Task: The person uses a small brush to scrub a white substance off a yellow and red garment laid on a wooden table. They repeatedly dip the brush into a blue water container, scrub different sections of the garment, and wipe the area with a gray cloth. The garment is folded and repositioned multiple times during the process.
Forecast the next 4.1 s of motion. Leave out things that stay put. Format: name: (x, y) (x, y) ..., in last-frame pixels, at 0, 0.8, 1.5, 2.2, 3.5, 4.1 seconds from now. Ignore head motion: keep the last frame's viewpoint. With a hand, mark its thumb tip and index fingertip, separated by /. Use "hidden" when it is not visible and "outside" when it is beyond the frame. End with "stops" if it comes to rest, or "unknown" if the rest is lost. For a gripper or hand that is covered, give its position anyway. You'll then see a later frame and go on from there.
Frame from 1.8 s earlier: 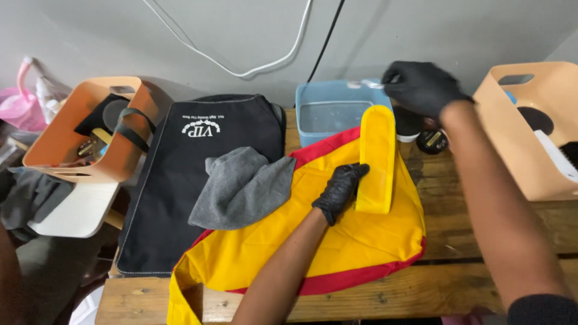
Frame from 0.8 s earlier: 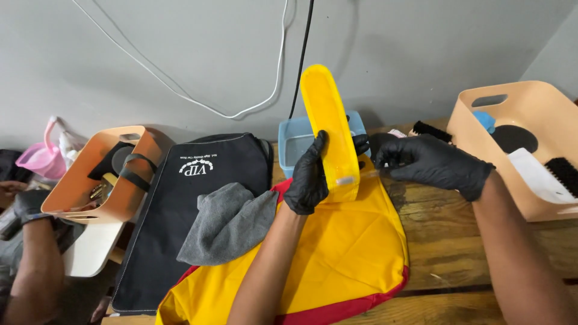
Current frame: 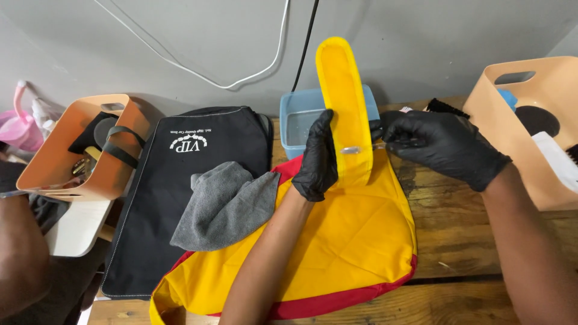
small clear toothbrush: (376, 146) (368, 150) (387, 149) (390, 122) (391, 155) (385, 142)
left hand: (332, 113)/(350, 109) (350, 107)/(358, 113) (336, 113)/(351, 108) (340, 111)/(355, 106) (341, 112)/(352, 110) (319, 105)/(344, 97)
right hand: (390, 149)/(382, 138) (380, 154)/(375, 137) (405, 148)/(400, 143) (407, 131)/(404, 123) (408, 153)/(407, 142) (404, 146)/(403, 131)

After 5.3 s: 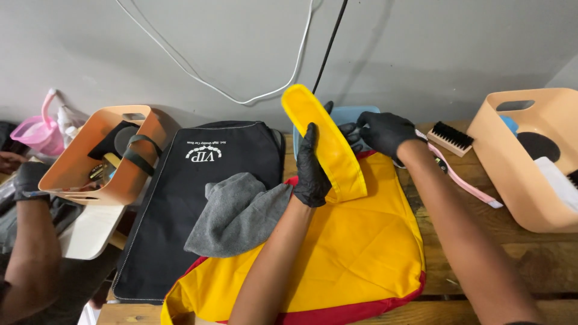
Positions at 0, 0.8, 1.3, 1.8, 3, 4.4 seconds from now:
small clear toothbrush: (359, 132) (366, 201) (355, 208) (354, 203) (354, 199) (367, 142)
left hand: (315, 120)/(326, 120) (319, 168)/(340, 163) (310, 179)/(330, 160) (320, 181)/(337, 160) (313, 179)/(345, 171) (354, 178)/(350, 168)
right hand: (362, 130)/(359, 123) (376, 211)/(368, 193) (375, 220)/(365, 204) (369, 216)/(364, 202) (366, 222)/(361, 206) (374, 164)/(372, 143)

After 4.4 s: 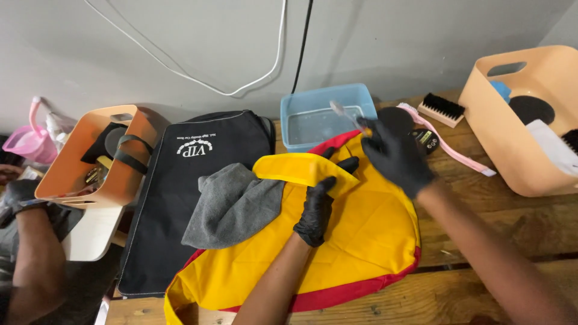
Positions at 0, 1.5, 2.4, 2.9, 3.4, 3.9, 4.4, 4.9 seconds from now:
small clear toothbrush: (352, 119) (343, 186) (336, 190) (338, 193) (337, 190) (339, 187) stops
left hand: (337, 159)/(336, 148) (290, 153)/(312, 141) (287, 156)/(310, 138) (286, 157)/(307, 137) (282, 156)/(305, 136) (310, 143)/(327, 145) (304, 147)/(333, 148) (296, 151)/(341, 149)
right hand: (361, 142)/(357, 120) (362, 188)/(352, 177) (356, 199)/(349, 188) (359, 203)/(355, 194) (356, 200)/(352, 188) (356, 199)/(351, 188) (352, 199)/(348, 184) (350, 200)/(348, 186)

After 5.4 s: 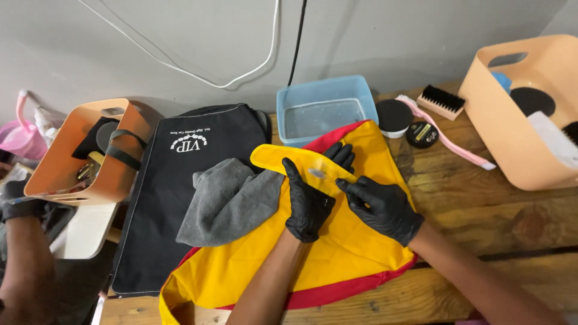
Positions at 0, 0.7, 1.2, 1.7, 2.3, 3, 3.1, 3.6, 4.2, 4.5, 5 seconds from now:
small clear toothbrush: (334, 180) (343, 174) (343, 173) (345, 172) (344, 168) (369, 150) (369, 152) (338, 175) (326, 173) (335, 165) (337, 99)
left hand: (282, 152)/(341, 141) (293, 142)/(324, 142) (283, 139)/(313, 138) (317, 142)/(332, 143) (316, 143)/(330, 146) (352, 179)/(343, 178) (346, 174)/(342, 179) (293, 157)/(294, 161) (290, 135)/(299, 162) (289, 138)/(298, 160) (287, 153)/(296, 171)
right hand: (349, 195)/(346, 183) (356, 186)/(353, 179) (359, 183)/(351, 174) (359, 184)/(349, 166) (354, 187)/(350, 173) (382, 165)/(374, 148) (381, 166)/(373, 149) (358, 178)/(350, 170) (346, 177)/(342, 170) (348, 172)/(346, 165) (348, 101)/(349, 101)

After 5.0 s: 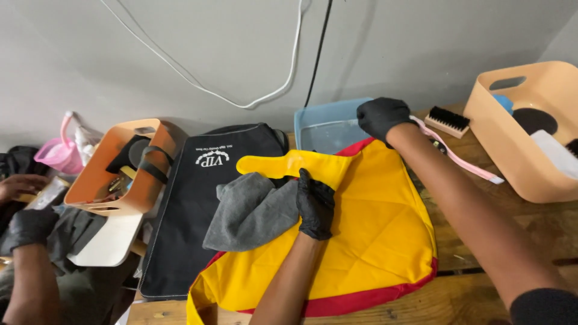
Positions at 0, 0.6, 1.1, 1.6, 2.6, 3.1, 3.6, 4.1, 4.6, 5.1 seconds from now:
small clear toothbrush: (350, 121) (362, 141) (353, 184) (366, 170) (369, 171) (370, 168) (369, 167) (366, 173) stops
left hand: (304, 169)/(312, 187) (301, 164)/(303, 187) (310, 160)/(317, 186) (311, 165)/(323, 190) (311, 160)/(322, 188) (313, 157)/(320, 187) (313, 152)/(319, 184) (319, 151)/(325, 176) (323, 165)/(333, 187) (322, 163)/(331, 189)
right hand: (361, 123)/(362, 123) (375, 148)/(370, 133) (367, 199)/(356, 190) (375, 188)/(373, 180) (379, 191)/(379, 181) (383, 191)/(380, 180) (380, 188)/(378, 181) (380, 189)/(371, 180) (375, 190)/(371, 178) (378, 190)/(375, 181)

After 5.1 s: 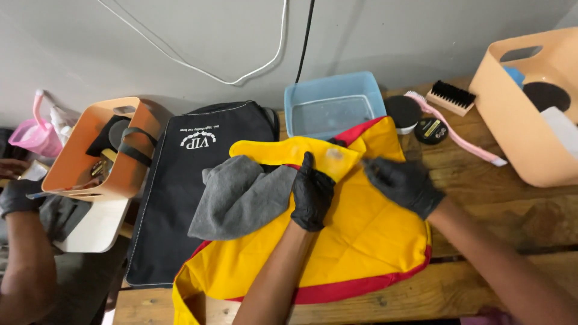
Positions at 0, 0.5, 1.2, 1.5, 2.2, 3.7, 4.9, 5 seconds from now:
yellow and red garment: (325, 222) (326, 221) (317, 222) stops
small clear toothbrush: (356, 160) (357, 160) (348, 148) (349, 145) (354, 142) (346, 146) (337, 166) (346, 165)
gray cloth: (238, 197) (238, 197) (238, 197) (244, 193) (272, 162) (270, 172) (290, 162) (281, 144)
left hand: (309, 147)/(319, 175) (305, 147)/(312, 176) (352, 170)/(337, 163) (285, 191)/(261, 176) (295, 145)/(288, 135) (300, 174)/(289, 158) (295, 142)/(286, 122) (283, 135)/(273, 115)
right hand: (370, 174)/(367, 166) (370, 171)/(367, 165) (353, 167)/(354, 157) (353, 160)/(353, 155) (351, 159)/(352, 160) (346, 157)/(345, 160) (349, 177)/(344, 169) (358, 177)/(352, 171)

